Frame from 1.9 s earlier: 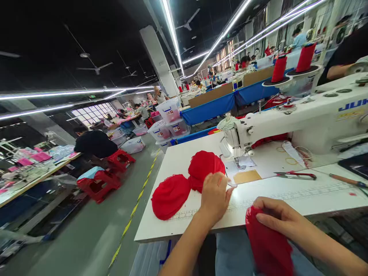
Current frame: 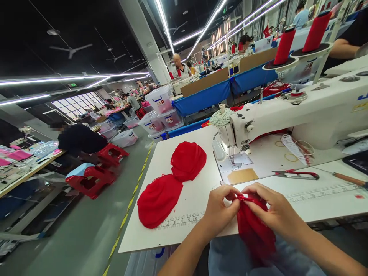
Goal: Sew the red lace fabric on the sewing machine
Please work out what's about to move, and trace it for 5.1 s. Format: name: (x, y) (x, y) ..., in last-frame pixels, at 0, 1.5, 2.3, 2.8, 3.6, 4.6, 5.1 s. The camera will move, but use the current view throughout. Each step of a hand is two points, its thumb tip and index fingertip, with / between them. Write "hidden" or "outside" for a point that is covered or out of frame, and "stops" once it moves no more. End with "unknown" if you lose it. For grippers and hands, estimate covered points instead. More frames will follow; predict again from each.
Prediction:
red lace fabric piece: (255, 228) (252, 186) (250, 181) (249, 182) (250, 181) (254, 187) (254, 188)
left hand: (237, 202)/(242, 200) (230, 167)/(234, 162) (246, 178)/(234, 168) (246, 180)/(235, 167) (246, 177)/(236, 164) (242, 183)/(237, 165) (246, 182)/(237, 165)
right hand: (245, 200)/(241, 198) (240, 163)/(236, 169) (241, 160)/(237, 166) (241, 159)/(238, 166) (241, 157)/(238, 163) (241, 158)/(237, 164) (242, 159)/(237, 164)

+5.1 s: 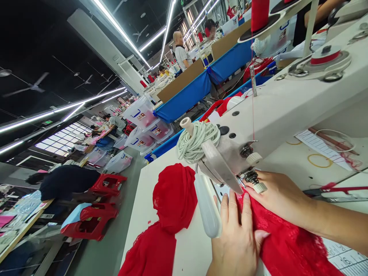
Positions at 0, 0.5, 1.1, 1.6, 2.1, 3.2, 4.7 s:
red lace fabric piece: (287, 242) (282, 237) (284, 235) (287, 240) (294, 254) (291, 251) (287, 246)
white printed label strip: (323, 149) (323, 149) (323, 149) (313, 144) (284, 185) (254, 183) (238, 188)
left hand: (270, 228)/(246, 196) (269, 230)/(247, 197) (281, 249)/(254, 208) (264, 238)/(253, 206) (282, 251)/(253, 209) (281, 252)/(252, 210) (289, 256)/(254, 210)
right hand: (252, 183)/(246, 191) (252, 186)/(250, 196) (259, 172)/(257, 179) (303, 142)/(306, 133) (292, 185)/(300, 181) (272, 197)/(243, 194) (259, 196)/(242, 201)

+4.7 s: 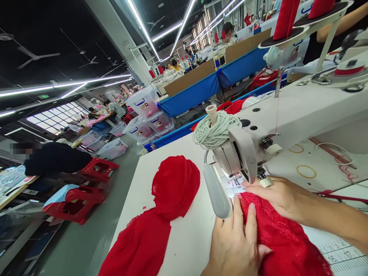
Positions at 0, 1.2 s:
left hand: (283, 248)/(253, 205) (290, 259)/(250, 202)
right hand: (259, 193)/(242, 197) (253, 191)/(250, 196)

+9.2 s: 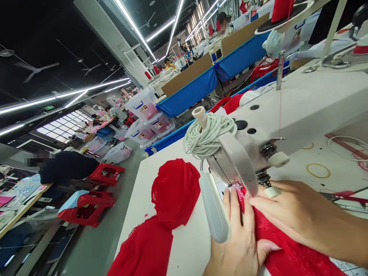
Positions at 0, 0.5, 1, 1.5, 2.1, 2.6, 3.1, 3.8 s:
red lace fabric piece: (290, 249) (292, 251) (299, 258) (296, 252) (292, 248) (291, 250) (291, 246) (294, 247)
left hand: (282, 240)/(248, 197) (229, 193)/(230, 187) (242, 187)/(236, 194) (233, 200)/(242, 201) (266, 231)/(250, 199) (277, 232)/(249, 201) (275, 232)/(247, 199) (272, 229)/(246, 196)
right hand: (255, 208)/(262, 215) (270, 203)/(271, 216) (270, 203)/(267, 217) (274, 204)/(261, 215) (269, 208)/(267, 220) (267, 208)/(268, 218) (267, 207)/(264, 218) (259, 202)/(264, 214)

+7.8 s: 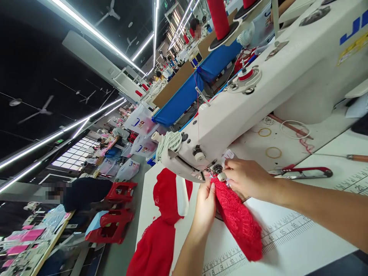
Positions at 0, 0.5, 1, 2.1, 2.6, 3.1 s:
left hand: (217, 181)/(224, 184) (220, 179)/(221, 184) (219, 178)/(223, 185) (215, 192)/(218, 189) unknown
right hand: (230, 179)/(225, 181) (230, 176)/(229, 176) (224, 172)/(226, 178) unknown

